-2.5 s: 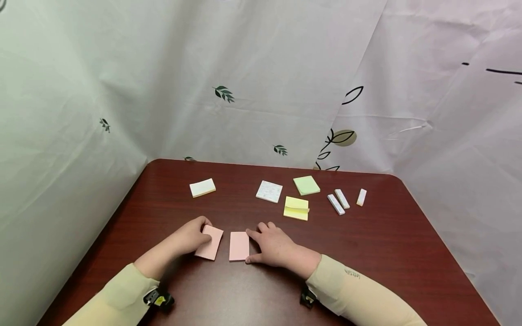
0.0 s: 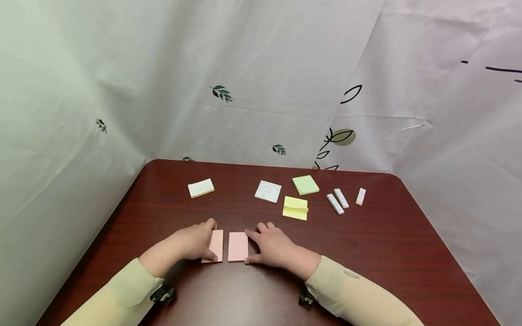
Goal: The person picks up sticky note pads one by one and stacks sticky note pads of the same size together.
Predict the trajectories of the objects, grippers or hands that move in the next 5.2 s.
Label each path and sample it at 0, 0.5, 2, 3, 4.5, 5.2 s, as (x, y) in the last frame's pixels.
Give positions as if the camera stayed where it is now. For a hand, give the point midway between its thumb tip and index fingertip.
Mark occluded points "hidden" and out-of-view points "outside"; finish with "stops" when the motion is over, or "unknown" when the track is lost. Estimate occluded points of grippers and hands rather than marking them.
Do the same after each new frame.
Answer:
pink rectangular sticky note pad: (214, 245) (215, 245) (233, 243) (239, 245) stops
left hand: (210, 249) (208, 240) (229, 246) (235, 248) (225, 238) (210, 224)

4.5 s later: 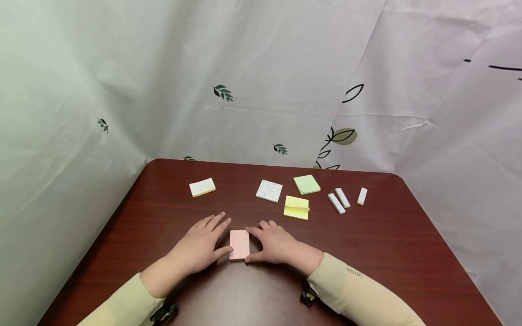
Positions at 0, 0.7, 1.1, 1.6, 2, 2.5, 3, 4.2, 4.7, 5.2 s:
yellow rectangular sticky note pad with white backing: (202, 187) (202, 187) (202, 187) (206, 185) (205, 186) (205, 191) (202, 207) (210, 242) stops
left hand: (226, 237) (211, 223) (205, 200) (200, 188) (199, 187) (198, 194) (197, 208) (208, 242) stops

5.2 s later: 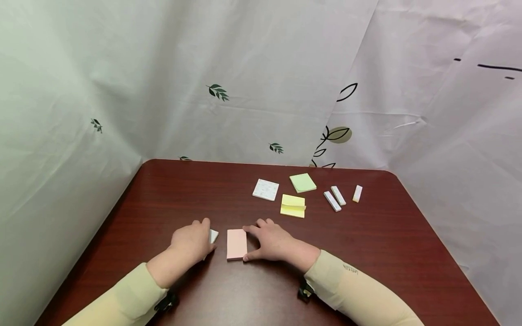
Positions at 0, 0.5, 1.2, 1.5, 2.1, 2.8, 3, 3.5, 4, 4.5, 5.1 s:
yellow rectangular sticky note pad with white backing: (209, 240) (208, 238) (198, 237) (202, 238) (201, 241) (203, 241) (203, 242) (202, 242) (204, 242) (201, 243) (202, 237)
left hand: (203, 241) (200, 242) (189, 232) (190, 233) (184, 238) (199, 241) (199, 246) (199, 248) (200, 247) (197, 237) (197, 229)

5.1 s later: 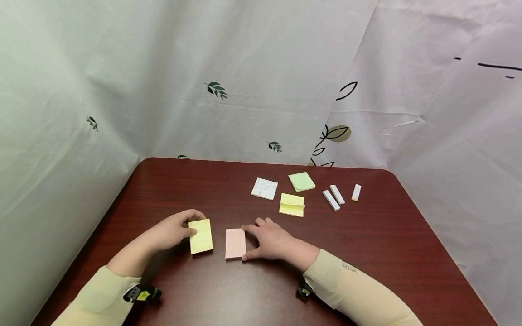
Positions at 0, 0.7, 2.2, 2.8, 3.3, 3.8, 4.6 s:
yellow rectangular sticky note pad with white backing: (201, 236) (232, 241) stops
left hand: (195, 229) (227, 231) (227, 240) (227, 230) (215, 231) (213, 235) (212, 239)
right hand: (237, 246) (237, 246) (241, 247) (243, 243) (277, 232) (294, 233) (292, 214)

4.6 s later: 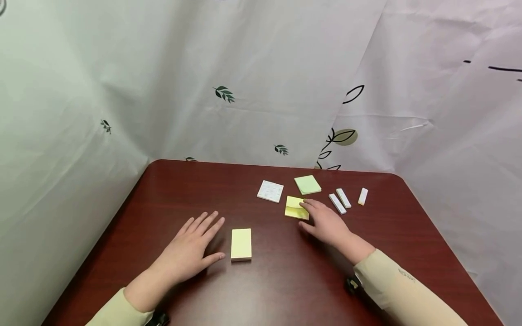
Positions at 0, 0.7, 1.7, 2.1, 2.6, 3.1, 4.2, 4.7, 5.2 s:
yellow square sticky note pad: (297, 207) (296, 207) (296, 213) (291, 224) (279, 241) stops
right hand: (298, 217) (291, 213) (292, 220) (287, 233) (274, 250) (271, 251) (305, 230) (304, 234) (305, 237)

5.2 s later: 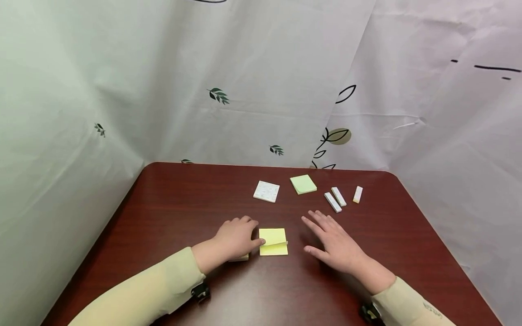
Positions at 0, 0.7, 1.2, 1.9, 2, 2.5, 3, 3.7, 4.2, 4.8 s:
white square sticky note pad: (266, 191) (266, 191) (266, 191) (266, 191) (266, 191) (266, 191) (265, 191) (269, 194) (277, 203) (295, 224)
left hand: (257, 236) (257, 245) (253, 250) stops

